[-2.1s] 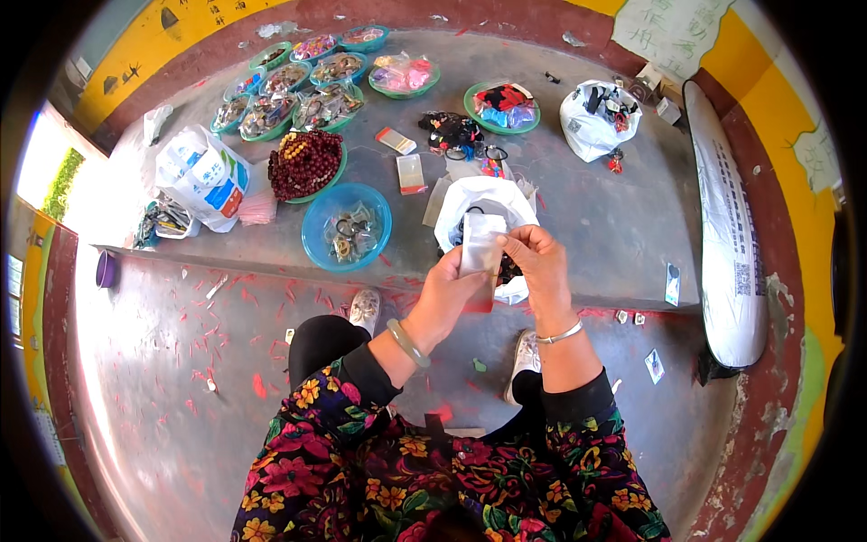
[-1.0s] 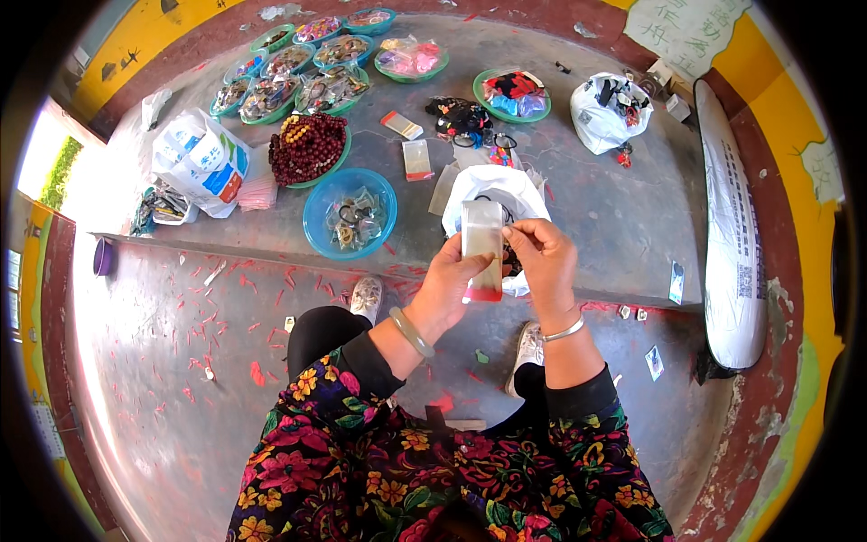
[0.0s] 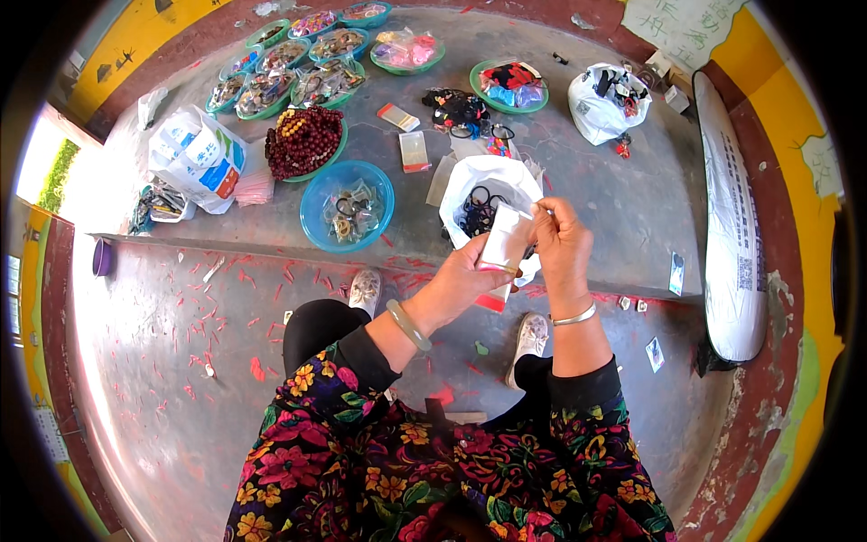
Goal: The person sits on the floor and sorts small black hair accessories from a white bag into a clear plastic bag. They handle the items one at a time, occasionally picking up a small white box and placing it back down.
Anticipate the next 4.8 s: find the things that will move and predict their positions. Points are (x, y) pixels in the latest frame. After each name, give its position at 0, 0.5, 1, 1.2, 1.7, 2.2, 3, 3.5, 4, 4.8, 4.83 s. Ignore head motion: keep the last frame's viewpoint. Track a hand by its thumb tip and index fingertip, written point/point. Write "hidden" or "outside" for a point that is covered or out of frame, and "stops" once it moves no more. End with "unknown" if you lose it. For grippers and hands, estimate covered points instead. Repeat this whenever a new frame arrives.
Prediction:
stack of small red-edged plastic bags: (503, 252) (429, 259) (420, 216) stops
small clear bag with red strip: (522, 241) (559, 237) (519, 228) (513, 214) (489, 195) (514, 222) (508, 223) (498, 235) (497, 259) (499, 226) (499, 226)
left hand: (512, 271)/(514, 243) (441, 260)/(443, 246) (417, 246)/(403, 236) (427, 241)/(419, 234) (467, 205)/(476, 202) (493, 230)/(501, 231) (489, 227)/(499, 218) (486, 217)/(497, 216) (490, 256)/(490, 252) (479, 215)/(479, 219) (479, 216)/(480, 220)
right hand: (535, 209)/(536, 210) (578, 196)/(572, 199) (558, 203)/(551, 205) (555, 204)/(550, 207) (514, 220)/(511, 219) (519, 237)/(511, 234) (512, 235)/(513, 235) (503, 245)/(508, 244) (506, 274)/(510, 269) (531, 224)/(526, 221) (531, 223)/(526, 221)

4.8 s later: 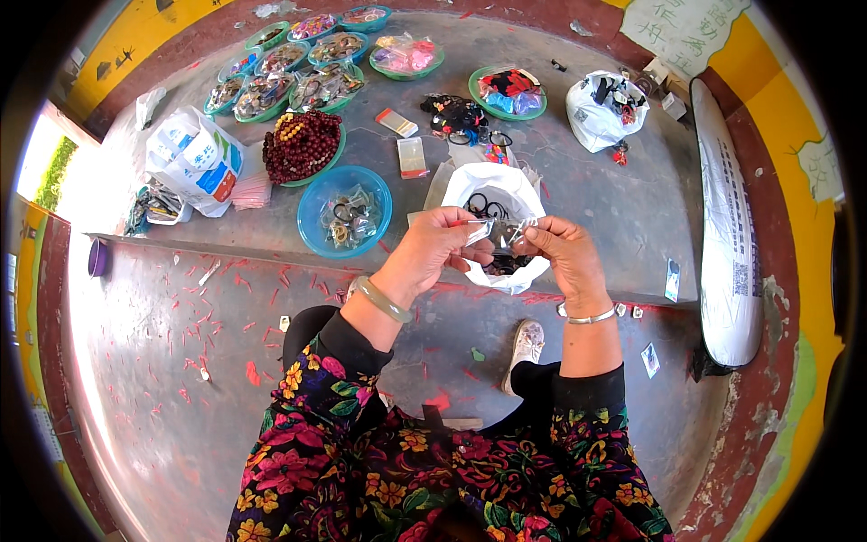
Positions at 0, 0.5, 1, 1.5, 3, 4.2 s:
small clear bag with red strip: (499, 234) (499, 238) (501, 241) (501, 242) (483, 254) (485, 265)
left hand: (479, 225)/(479, 228) (487, 231)/(490, 230) (487, 233)/(491, 235) (491, 238)/(490, 245) (479, 250)/(478, 230) (479, 262)/(477, 263)
right hand: (531, 231)/(525, 229) (527, 231)/(521, 232) (530, 228)/(525, 233) (530, 229)/(523, 236) (495, 254)/(486, 238) (489, 282)/(488, 279)

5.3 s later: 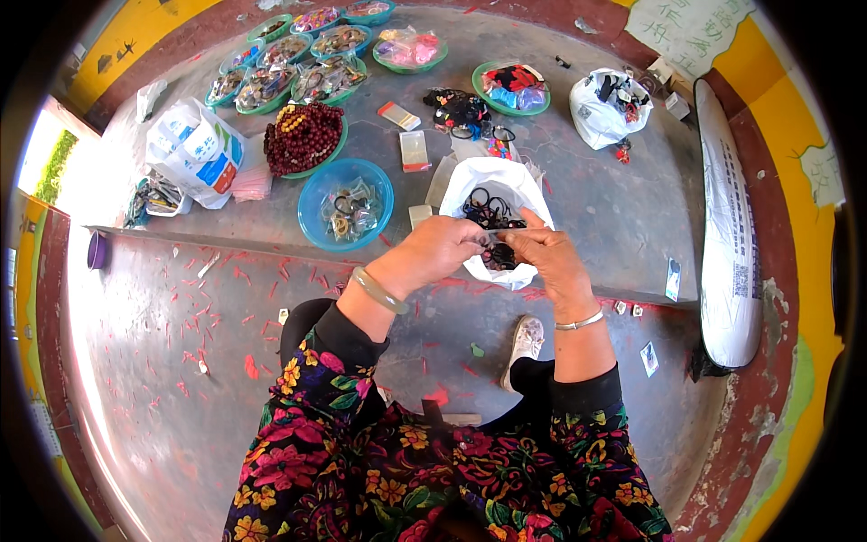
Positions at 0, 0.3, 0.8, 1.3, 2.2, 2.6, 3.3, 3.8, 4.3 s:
left hand: (480, 252)/(481, 239) (481, 247)/(483, 240) (484, 252)/(492, 240) (486, 257)/(493, 247) (495, 236)/(500, 239) (497, 240)/(504, 245) (482, 219)/(490, 227) (489, 215)/(484, 209) (475, 232)/(485, 228)
right hand: (509, 240)/(503, 234) (509, 247)/(504, 235) (502, 248)/(497, 236) (510, 238)/(501, 249) (503, 248)/(497, 242) (504, 249)/(498, 245) (518, 241)/(511, 227) (521, 231)/(520, 223) (495, 243)/(494, 239)

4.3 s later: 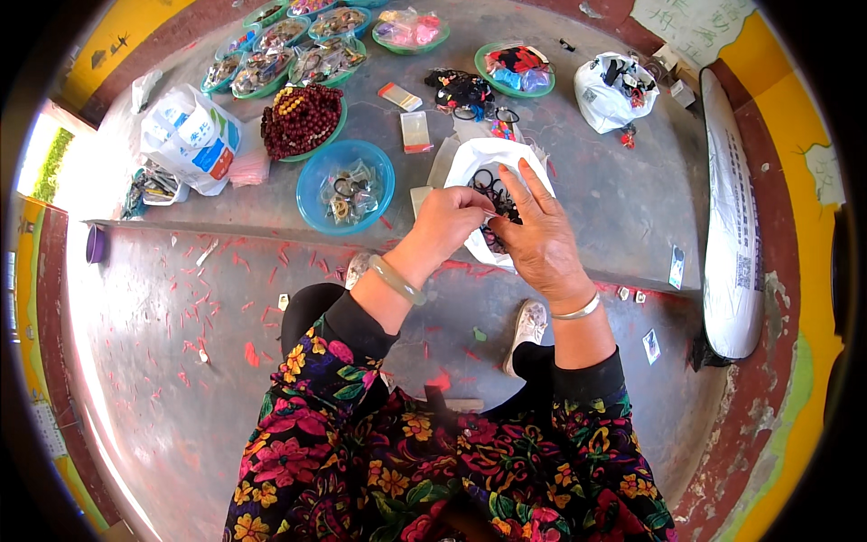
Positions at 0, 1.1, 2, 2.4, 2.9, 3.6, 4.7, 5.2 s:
small clear bag with red strip: (493, 225) (474, 209) (479, 212) (486, 213) (496, 223) (490, 211) (491, 221) (495, 228)
black hair tie: hidden (512, 215) (544, 177) (546, 183) (521, 194) (505, 198) (498, 210) (509, 218)
left hand: (481, 214)/(490, 210) (462, 200)/(469, 196) (469, 199)/(477, 197) (479, 200)/(485, 199) (491, 206)/(499, 207) (482, 188)/(496, 190) (481, 214)/(487, 211) (495, 214)/(500, 222)
right hand: (502, 226)/(500, 222) (516, 218)/(520, 210) (555, 179)/(551, 173) (563, 179)/(557, 173) (539, 179)/(531, 177) (505, 225)/(504, 174) (517, 211)/(510, 199) (514, 220)/(506, 206)

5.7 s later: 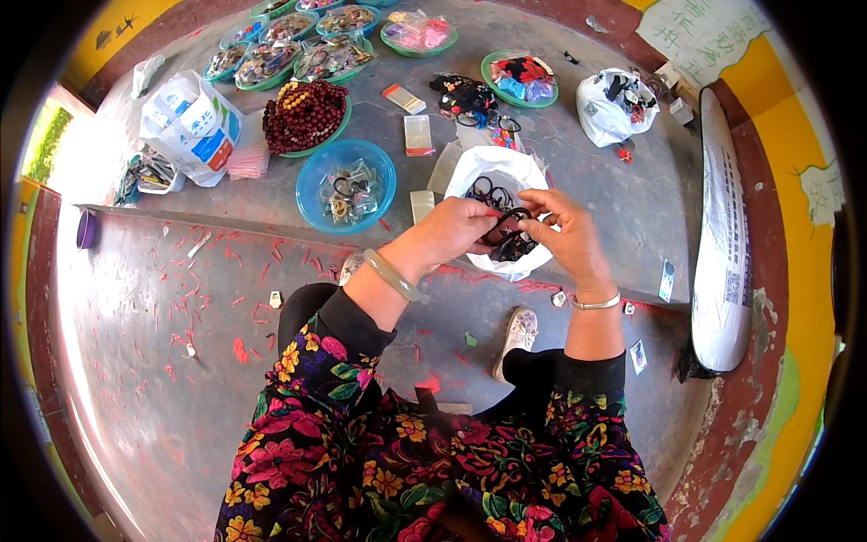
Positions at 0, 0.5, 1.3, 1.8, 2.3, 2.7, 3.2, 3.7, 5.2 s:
black hair tie: (507, 226) (505, 235) (505, 234) (501, 240) (496, 248) (497, 239) (497, 244) (497, 234) (505, 226)
left hand: (496, 220)/(507, 225) (500, 221)/(509, 230) (501, 208)/(514, 221) (502, 210)/(515, 221) (504, 211)/(517, 222) (498, 199)/(512, 211) (502, 205)/(515, 217) (492, 195)/(510, 203) (494, 193)/(509, 191)
right hand: (525, 222)/(523, 202) (526, 226)/(524, 216) (525, 219)/(525, 207) (523, 224)/(515, 218) (522, 237)/(505, 229) (526, 227)/(517, 210) (516, 233)/(514, 222) (518, 218)/(516, 202) (530, 198)/(521, 195)

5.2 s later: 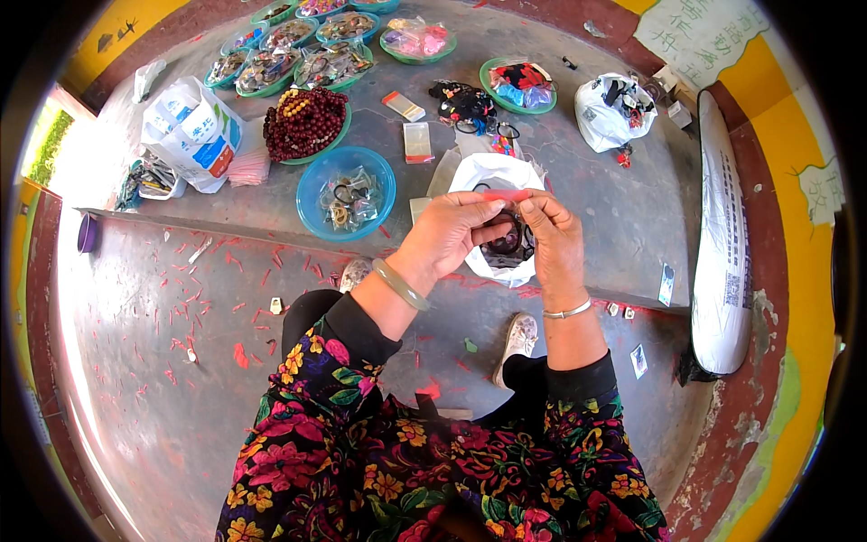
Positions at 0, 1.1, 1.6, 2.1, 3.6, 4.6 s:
small clear bag with red strip: (503, 228) (513, 228) (504, 232) (502, 240) (500, 243) (503, 247)
black hair tie: (503, 233) (515, 232) (502, 243) (500, 249) stops
left hand: (492, 201)/(507, 198) (501, 201)/(514, 199) (505, 209)/(517, 206) (502, 224)/(512, 222) (497, 229)/(506, 229) (498, 230)/(503, 227)
right hand: (527, 205)/(519, 202) (545, 203)/(532, 208) (520, 215)/(522, 208) (513, 222)/(514, 214) (513, 230)/(513, 221) (512, 228)/(514, 223)

